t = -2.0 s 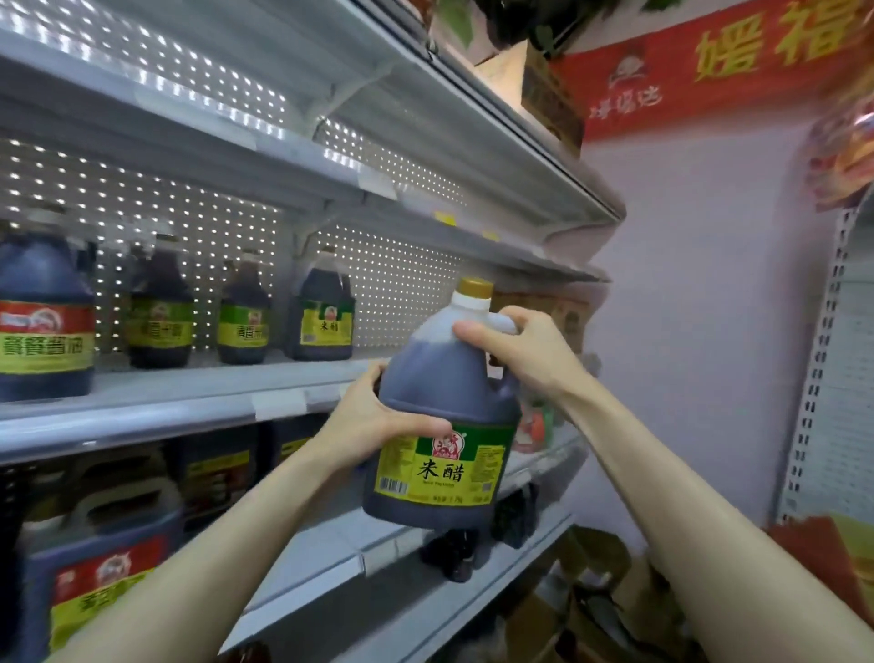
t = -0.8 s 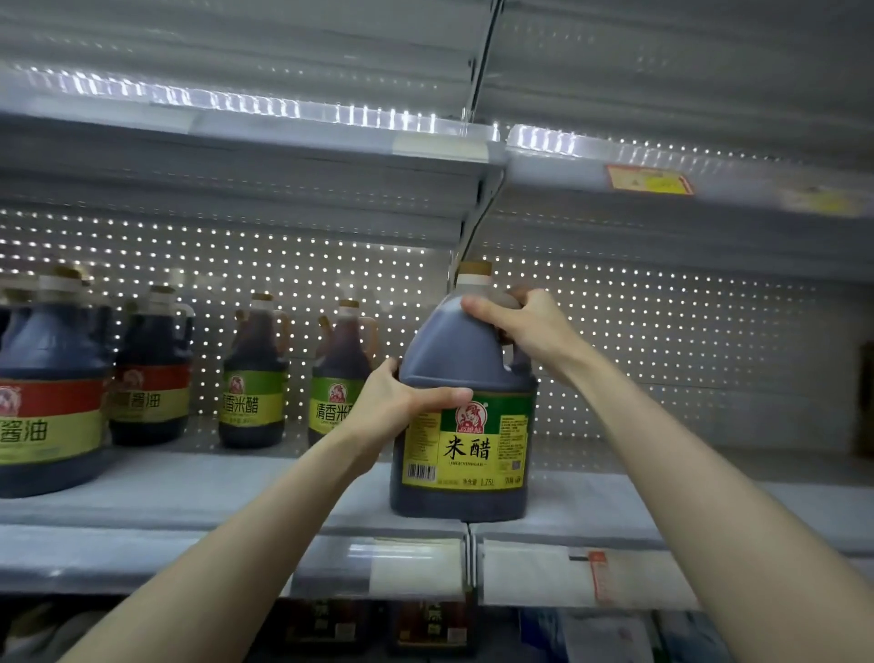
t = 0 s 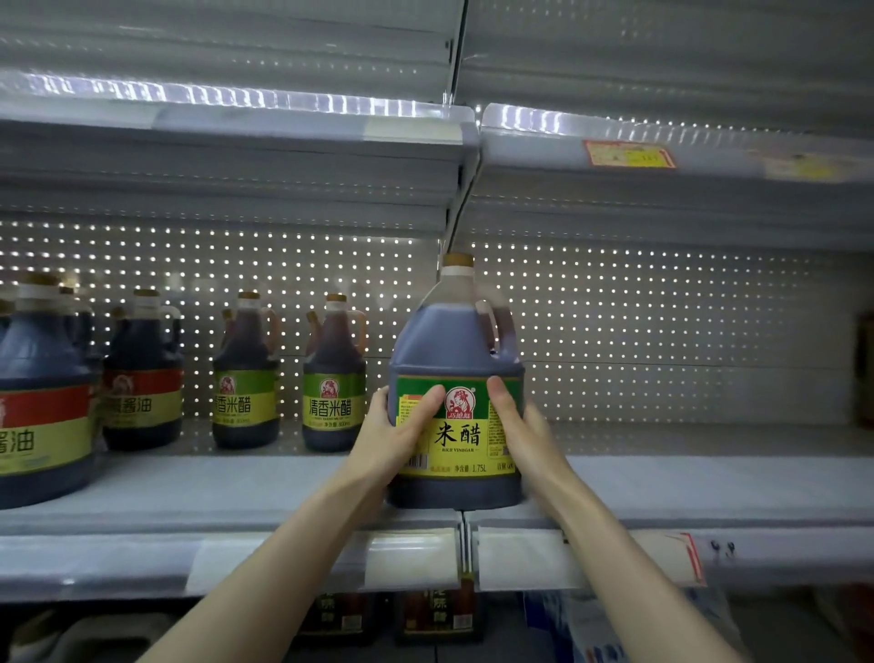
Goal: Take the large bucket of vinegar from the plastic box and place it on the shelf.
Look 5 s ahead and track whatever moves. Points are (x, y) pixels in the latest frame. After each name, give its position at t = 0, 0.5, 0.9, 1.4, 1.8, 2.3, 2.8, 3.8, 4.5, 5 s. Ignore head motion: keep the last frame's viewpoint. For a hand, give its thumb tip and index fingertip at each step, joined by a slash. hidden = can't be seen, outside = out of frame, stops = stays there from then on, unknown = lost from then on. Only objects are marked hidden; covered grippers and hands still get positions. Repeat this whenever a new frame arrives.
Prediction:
left hand: (445, 393)/(426, 387) (439, 392)/(426, 379) (440, 392)/(429, 389) (446, 390)/(424, 390) (441, 393)/(427, 393) (444, 395)/(426, 394) (439, 390)/(397, 362) unknown
right hand: (484, 378)/(472, 387) (489, 377)/(473, 388) (489, 375)/(468, 392) (492, 375)/(469, 393) (492, 378)/(466, 397) (492, 380)/(465, 406) (492, 381)/(509, 365) (17, 653)/(117, 543) outside outside

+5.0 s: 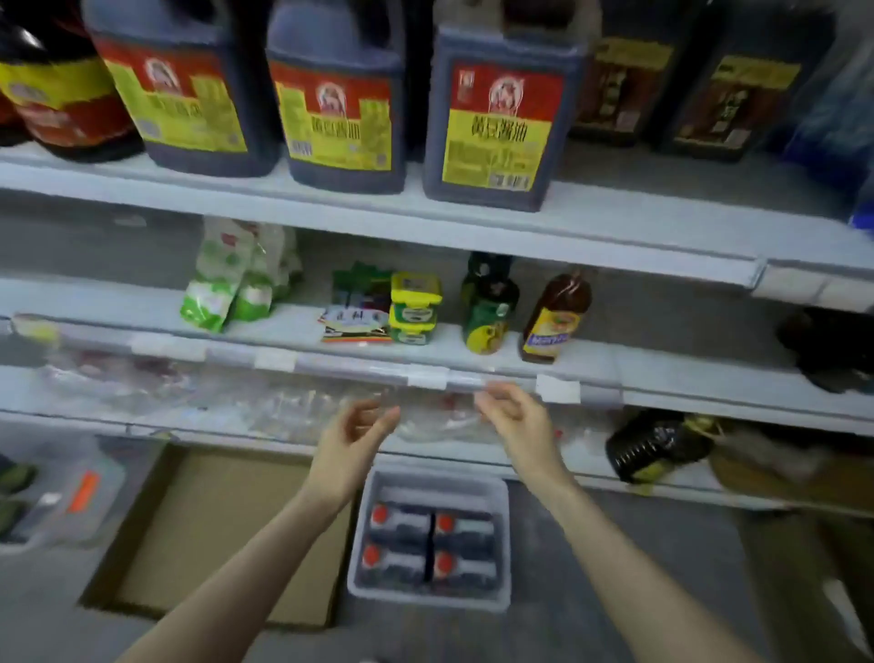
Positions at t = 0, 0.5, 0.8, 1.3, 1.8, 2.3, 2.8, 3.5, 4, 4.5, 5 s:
dark aged vinegar jug with red cap: (464, 530) (464, 530) (464, 530) (462, 539) (467, 525) (509, 499) (612, 382) (721, 171) (691, 137) (684, 136) (675, 149)
left hand: (406, 408)/(391, 404) (412, 496)/(406, 503) (428, 526)/(426, 531) (434, 541)/(430, 547) (437, 536)/(433, 543) (484, 515)/(473, 461) (575, 401)/(561, 312) (712, 178)/(646, 118) (676, 137)/(634, 120) (653, 153)/(622, 116) (633, 171)/(608, 127)
right hand: (474, 395)/(476, 388) (470, 513)/(475, 510) (471, 534)/(477, 530) (461, 543)/(472, 537) (467, 528)/(477, 529) (510, 482)/(534, 498) (634, 324)/(668, 342) (759, 71)/(795, 64) (714, 47)/(729, 39) (724, 97)/(770, 55) (704, 147)/(703, 150)

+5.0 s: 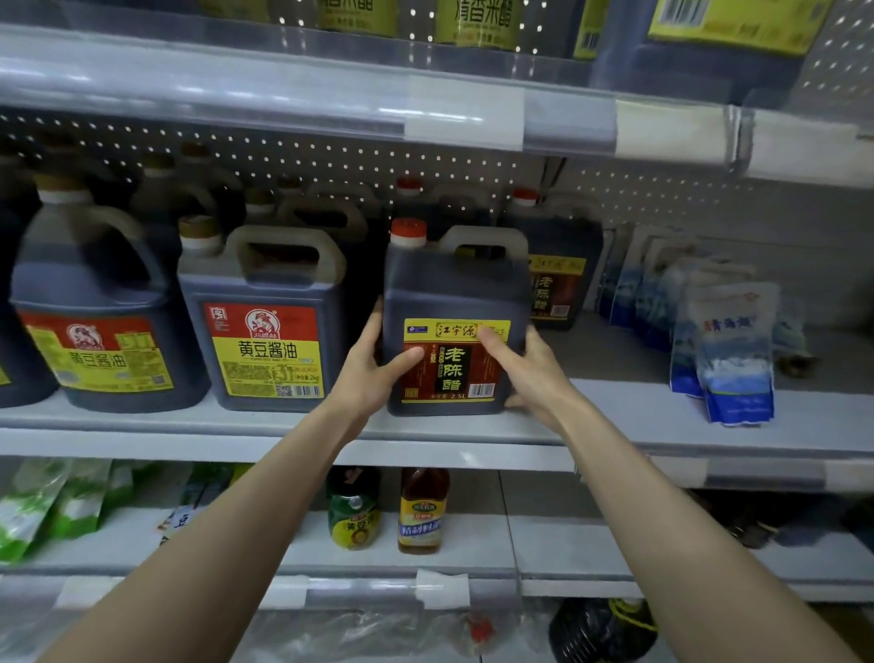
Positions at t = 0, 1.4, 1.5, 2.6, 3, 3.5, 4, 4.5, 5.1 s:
dark aged vinegar jug with red cap: (455, 324) (440, 280) stops
left hand: (419, 347)/(397, 303) (409, 291)/(379, 270) (409, 292)/(380, 271) (407, 370)/(397, 359) (365, 542)/(361, 537) outside outside outside outside
right hand: (476, 324)/(500, 315) (462, 280)/(489, 271) (461, 280)/(487, 270) (452, 361)/(462, 345) (426, 524)/(426, 523) outside outside outside outside

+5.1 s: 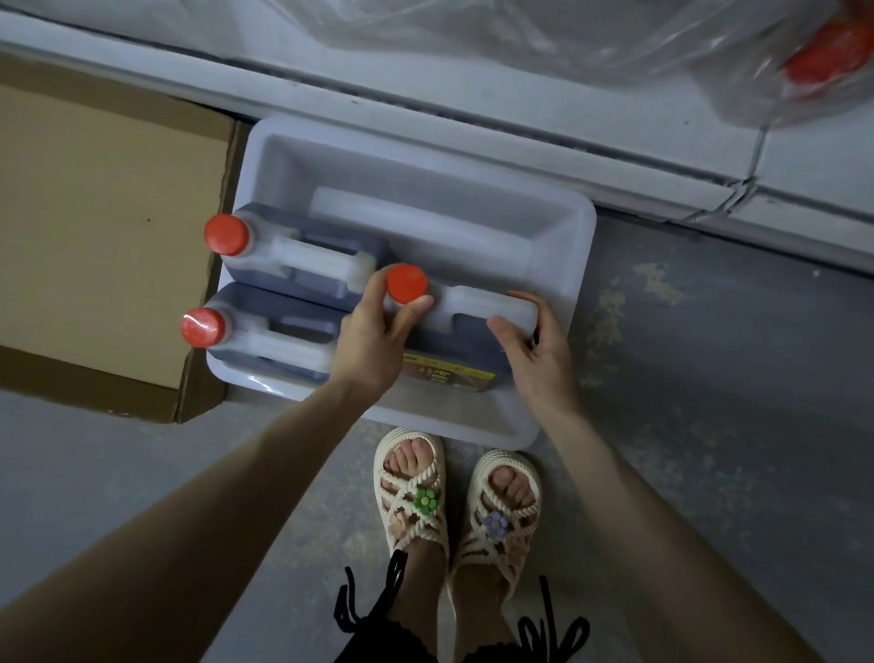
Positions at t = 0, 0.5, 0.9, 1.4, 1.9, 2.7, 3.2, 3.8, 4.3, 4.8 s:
dark aged vinegar jug with red cap: (448, 332) (494, 328) hidden hidden hidden hidden hidden hidden hidden hidden
left hand: (424, 296)/(412, 277) (441, 233)/(424, 217) unknown
right hand: (486, 317)/(501, 298) (550, 274)/(573, 266) unknown

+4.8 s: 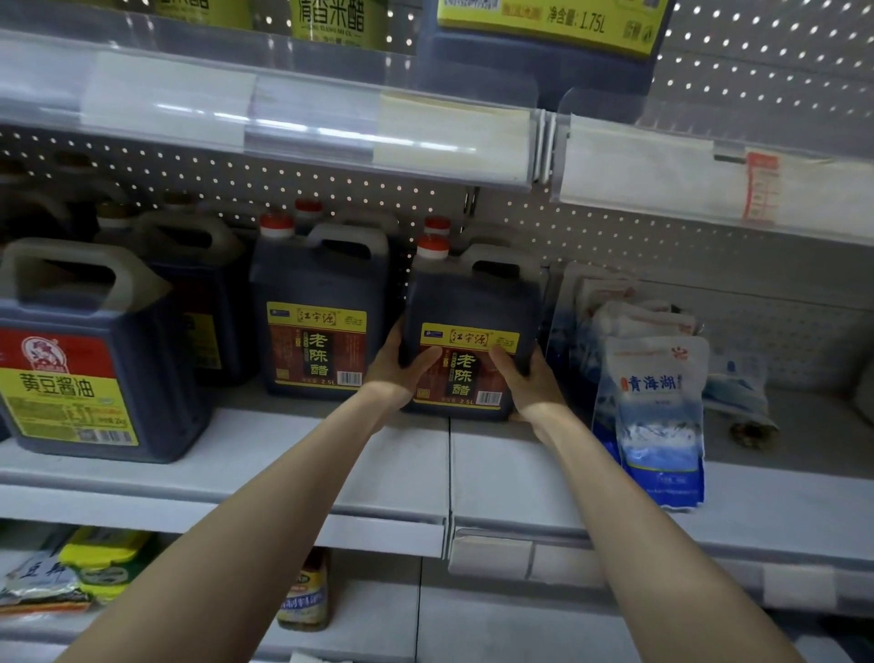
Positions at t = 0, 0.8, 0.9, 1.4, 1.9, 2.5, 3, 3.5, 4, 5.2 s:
left hand: (441, 341)/(407, 311) (433, 346)/(411, 327) (429, 348)/(407, 328) (254, 459)/(262, 435) outside outside outside outside outside outside
right hand: (487, 342)/(508, 335) (486, 337)/(512, 338) (484, 336)/(513, 335) (357, 435)/(398, 420) outside outside outside outside outside outside/(132, 450)

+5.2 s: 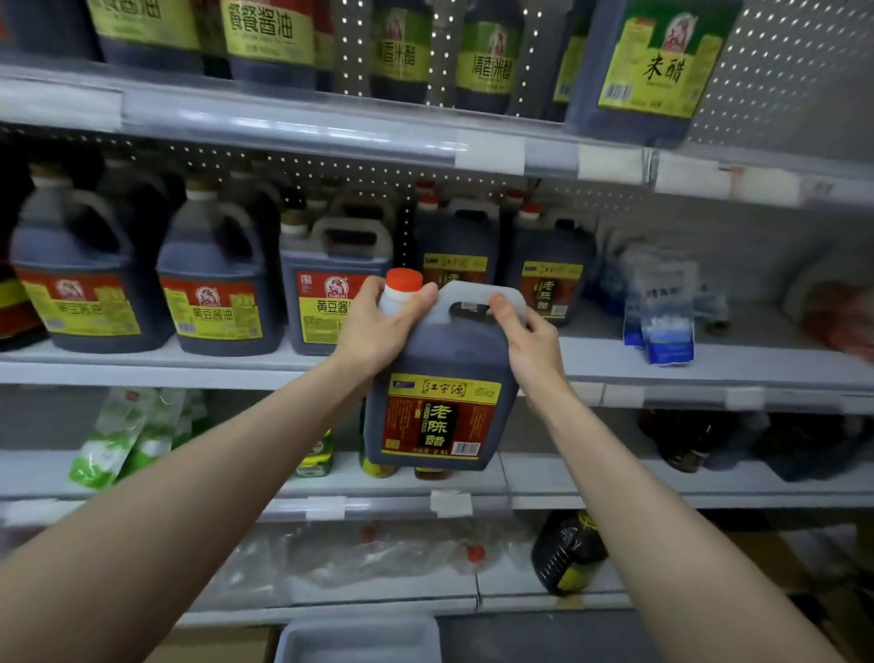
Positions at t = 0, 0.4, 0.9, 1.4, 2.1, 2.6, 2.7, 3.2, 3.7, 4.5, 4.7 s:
dark aged vinegar jug with red cap: (441, 379) (472, 310) (469, 296) (466, 292) (465, 290) (464, 288) (464, 288) (464, 289) (463, 285) stops
left hand: (431, 282)/(408, 292) (460, 233)/(438, 243) (458, 229)/(435, 231) (451, 249)/(425, 250) (441, 262)/(430, 266) (448, 297)/(430, 288) (450, 308)/(429, 295) (443, 314)/(429, 298) (443, 311)/(427, 297) (438, 316)/(413, 303) (419, 324)/(404, 318)
right hand: (484, 286)/(483, 303) (503, 232)/(499, 255) (499, 233)/(508, 240) (491, 250)/(499, 260) (497, 254)/(494, 271) (485, 288)/(492, 290) (488, 300)/(492, 298) (488, 300)/(492, 297) (488, 297)/(492, 295) (482, 305)/(493, 297) (475, 320)/(498, 312)

